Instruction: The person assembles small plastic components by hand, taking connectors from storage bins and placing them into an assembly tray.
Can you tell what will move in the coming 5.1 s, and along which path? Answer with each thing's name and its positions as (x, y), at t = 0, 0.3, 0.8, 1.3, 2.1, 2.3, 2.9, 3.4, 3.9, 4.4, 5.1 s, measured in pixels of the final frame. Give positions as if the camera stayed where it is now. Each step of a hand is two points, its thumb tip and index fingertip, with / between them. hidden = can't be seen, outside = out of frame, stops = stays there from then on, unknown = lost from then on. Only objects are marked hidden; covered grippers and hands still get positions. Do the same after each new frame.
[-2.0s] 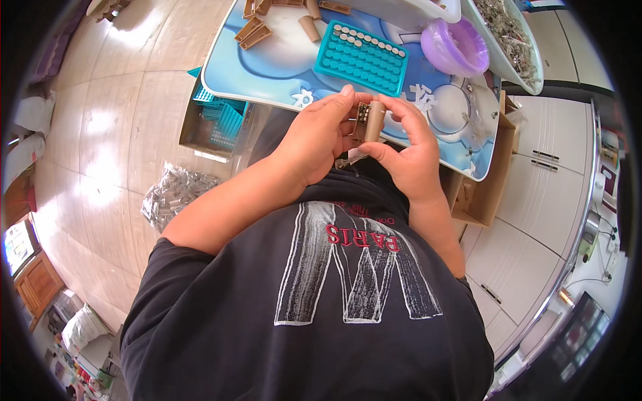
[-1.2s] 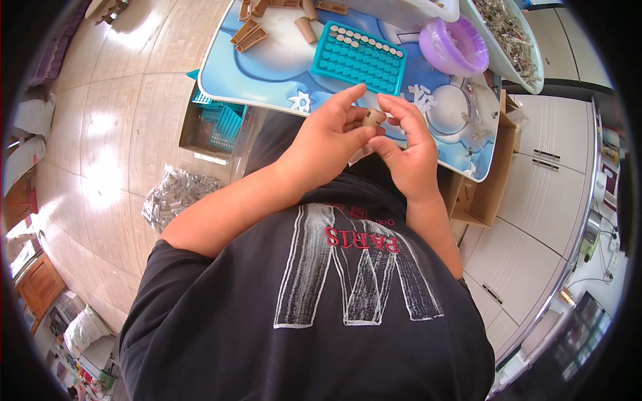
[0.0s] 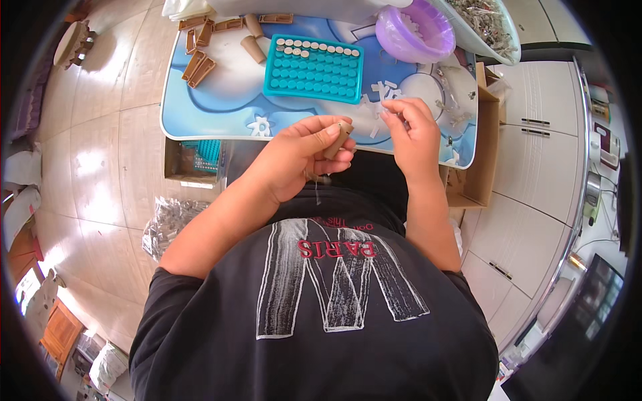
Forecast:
cork-shaped LED string light: (337, 140) (330, 135) (332, 128) (328, 128) (332, 128) (333, 127) (334, 128) (339, 133) (510, 170) hidden hidden
small white insulating tab: hidden hidden (395, 93) (342, 118) (345, 120) (345, 120) (345, 119) (460, 152) (518, 178) hidden hidden
left hand: (336, 128)/(349, 130) (326, 119)/(341, 118) (322, 109)/(342, 112) (321, 110)/(341, 113) (329, 110)/(344, 120) (327, 108)/(345, 117) (328, 110)/(344, 118) (334, 114)/(349, 128) (336, 122)/(352, 134) unknown
right hand: (381, 117)/(383, 105) (375, 113)/(383, 111) (397, 100)/(395, 94) (354, 125)/(352, 118) (351, 126)/(358, 117) (352, 123)/(355, 118) (350, 125)/(354, 121) (356, 126)/(356, 123) (525, 181)/(513, 170) (471, 152)/(476, 151) (495, 128)/(500, 120)

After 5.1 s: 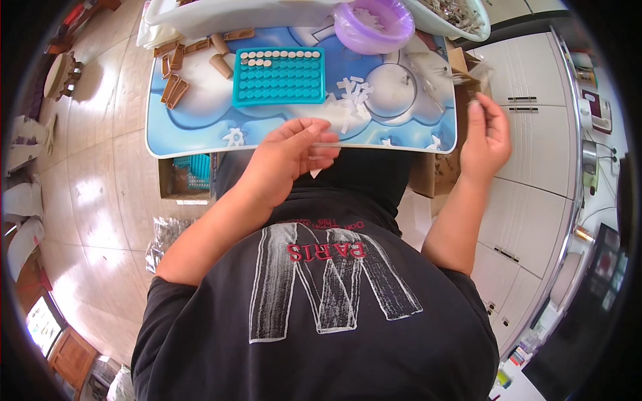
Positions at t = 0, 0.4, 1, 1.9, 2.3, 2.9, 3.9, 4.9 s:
brown half-cork battery housing: hidden hidden hidden hidden hidden (265, 102) (293, 143) (267, 111)
bundled LED wire with circuit board: hidden (349, 144) (312, 153) (321, 160) (308, 175) (305, 183) (286, 174) (288, 149)
left hand: (313, 125)/(324, 123) (333, 139)/(340, 136) (320, 130)/(327, 136) (176, 80)/(175, 76) (196, 43)/(195, 40) (263, 103)/(269, 85) (286, 125)/(296, 115) (249, 104)/(252, 93)
right hand: (470, 105)/(474, 97) (352, 146)/(354, 121) (345, 129)/(349, 123) (345, 120)/(348, 120) (331, 134)/(332, 132) (314, 134)/(314, 129) (301, 127)/(304, 116) (312, 136)/(300, 132)

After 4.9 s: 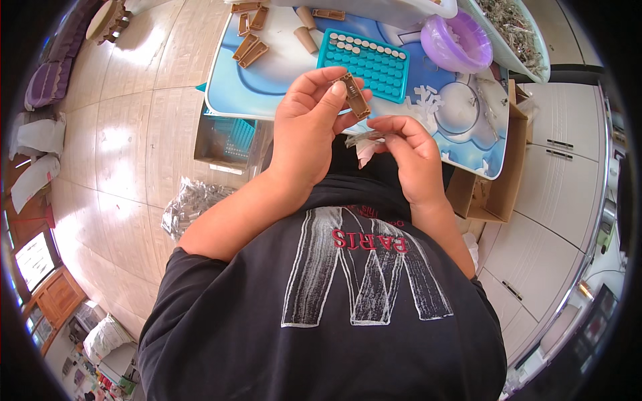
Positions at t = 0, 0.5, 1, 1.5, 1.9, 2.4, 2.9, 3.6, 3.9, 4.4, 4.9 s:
brown half-cork battery housing: (354, 96) (349, 96) (352, 98) (356, 101) (355, 102) (358, 108) (350, 112) (340, 99) (339, 98) (337, 93) (338, 92)
bundled LED wire with circuit board: (363, 138) (350, 154) (347, 148) (354, 161) (361, 163) (373, 169) (352, 157) (337, 142) (338, 142) (329, 139) (331, 136)
silver button battery: (356, 50) (356, 50) (356, 50) (356, 50) (356, 50) (356, 50) (356, 50) (358, 50) (342, 80) hidden hidden
silver button battery: (348, 47) (348, 47) (348, 47) (348, 47) (348, 47) (348, 47) (348, 47) (348, 47) (348, 47) (348, 47) (347, 64)
right hand: (385, 132)/(374, 125) (362, 165)/(353, 151) (351, 175)/(346, 160) (354, 149)/(377, 115) (361, 134)/(382, 120) (371, 138)/(376, 124) (374, 121)/(377, 110) (363, 57)/(365, 52) (352, 85)/(359, 79) (357, 71)/(361, 67) (355, 66)/(359, 61)

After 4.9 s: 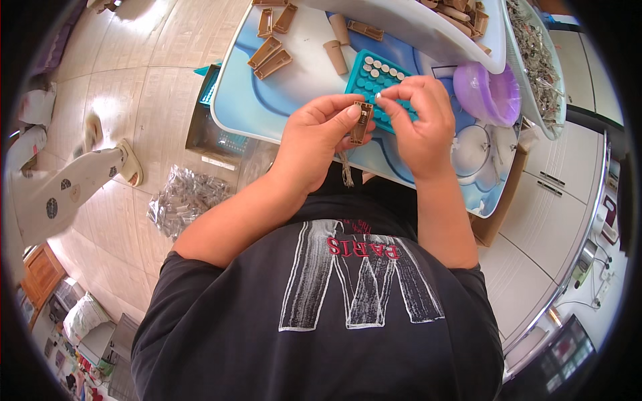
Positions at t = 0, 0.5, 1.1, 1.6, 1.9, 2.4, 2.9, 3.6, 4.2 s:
brown half-cork battery housing: (361, 123) (360, 124) (359, 125) (348, 123) (338, 130) (339, 138) (376, 172) (393, 163) (388, 152)
brown half-cork cover: (336, 57) (336, 57) (336, 57) (336, 57) (336, 57) (343, 43) (412, 165) (423, 189) (463, 179)
bundled LED wire with circuit board: (347, 170) (347, 171) (347, 170) (341, 169) (328, 176) (339, 187) (366, 210) (373, 205) (379, 196)
silver button battery: (374, 72) (374, 72) (366, 109) hidden hidden hidden hidden hidden hidden
left hand: (354, 105)/(364, 100) (356, 107)/(364, 102) (355, 108)/(364, 103) (346, 103)/(353, 101) (337, 107)/(347, 106) (342, 114)/(351, 110) (388, 148)/(393, 144) (395, 144)/(404, 135) (391, 137)/(395, 125)
right hand: (385, 100)/(392, 96) (379, 103)/(383, 93) (375, 114)/(384, 111) (369, 125)/(367, 108) (357, 62)/(348, 39) (346, 63)/(349, 36) (398, 175)/(418, 145) (410, 196)/(435, 159) (413, 172)/(437, 160)

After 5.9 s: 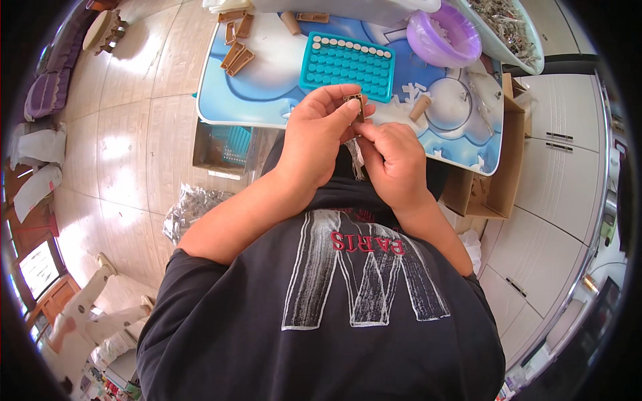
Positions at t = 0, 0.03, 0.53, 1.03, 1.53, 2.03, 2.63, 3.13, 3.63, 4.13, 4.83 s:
brown half-cork battery housing: (355, 110) (355, 110) (357, 125) (359, 131) (364, 132) (380, 138) (381, 151) (370, 141) (374, 140) stops
brown half-cork cover: (419, 108) (419, 108) (419, 109) (368, 131) (366, 130) (382, 137) (385, 149) (374, 138) stops
bundled LED wire with circuit board: (356, 160) (356, 160) (350, 167) (346, 169) (345, 172) hidden hidden (344, 190) (354, 194) (361, 188) (364, 187)
small white insulating tab: hidden hidden hidden hidden hidden hidden hidden (411, 110) (404, 134) (390, 134) (388, 133)
left hand: (354, 99)/(357, 90) (354, 100)/(357, 91) (356, 108)/(360, 100) (351, 102)/(371, 107) (366, 113)/(378, 106) (377, 145)/(372, 87) (378, 149)/(380, 142) (367, 120)/(382, 125) (366, 119)/(389, 129) stops
right hand: (364, 140)/(363, 129) (363, 141)/(362, 129) (410, 118)/(433, 90) (368, 153)/(380, 100) (364, 151)/(380, 98) (386, 142)/(391, 120) (390, 148)/(384, 137) (413, 115)/(414, 105) (410, 125)/(412, 127) (391, 137)/(400, 137) (391, 136)/(399, 131)

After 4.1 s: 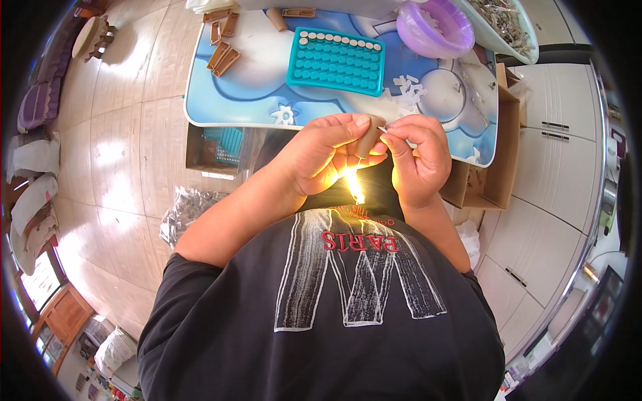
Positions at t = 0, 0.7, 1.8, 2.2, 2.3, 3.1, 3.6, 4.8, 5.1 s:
brown half-cork battery housing: (369, 137) (368, 136) (448, 150) hidden hidden hidden hidden hidden hidden
brown half-cork cover: (370, 136) (369, 135) (448, 149) hidden hidden hidden hidden hidden hidden
brown half-cork shell: (277, 19) (277, 19) (277, 19) (277, 19) (277, 19) (267, 17) (301, 86) (371, 123) (365, 133)
bundled LED wire with circuit board: (354, 185) (356, 184) (381, 163) (506, 173) hidden hidden hidden hidden hidden
bundled LED wire with circuit board: hidden hidden hidden hidden hidden hidden hidden (407, 164) (357, 188)
small white insulating tab: (382, 129) (380, 128) (466, 150) hidden hidden hidden hidden hidden hidden
left hand: (361, 115)/(381, 125) (360, 113)/(383, 124) (338, 88)/(341, 92) (215, 27)/(213, 26) (234, 18)/(228, 17) (267, 22)/(256, 24) (289, 77)/(309, 67) (366, 105)/(389, 115) (360, 115)/(381, 126)
right hand: (383, 132)/(392, 132) (383, 131)/(391, 126) (463, 158)/(461, 132) (522, 188)/(519, 190) (505, 184)/(503, 187) (439, 76)/(440, 71) (454, 87)/(457, 83) (420, 146)/(419, 134) (371, 180)/(365, 168)

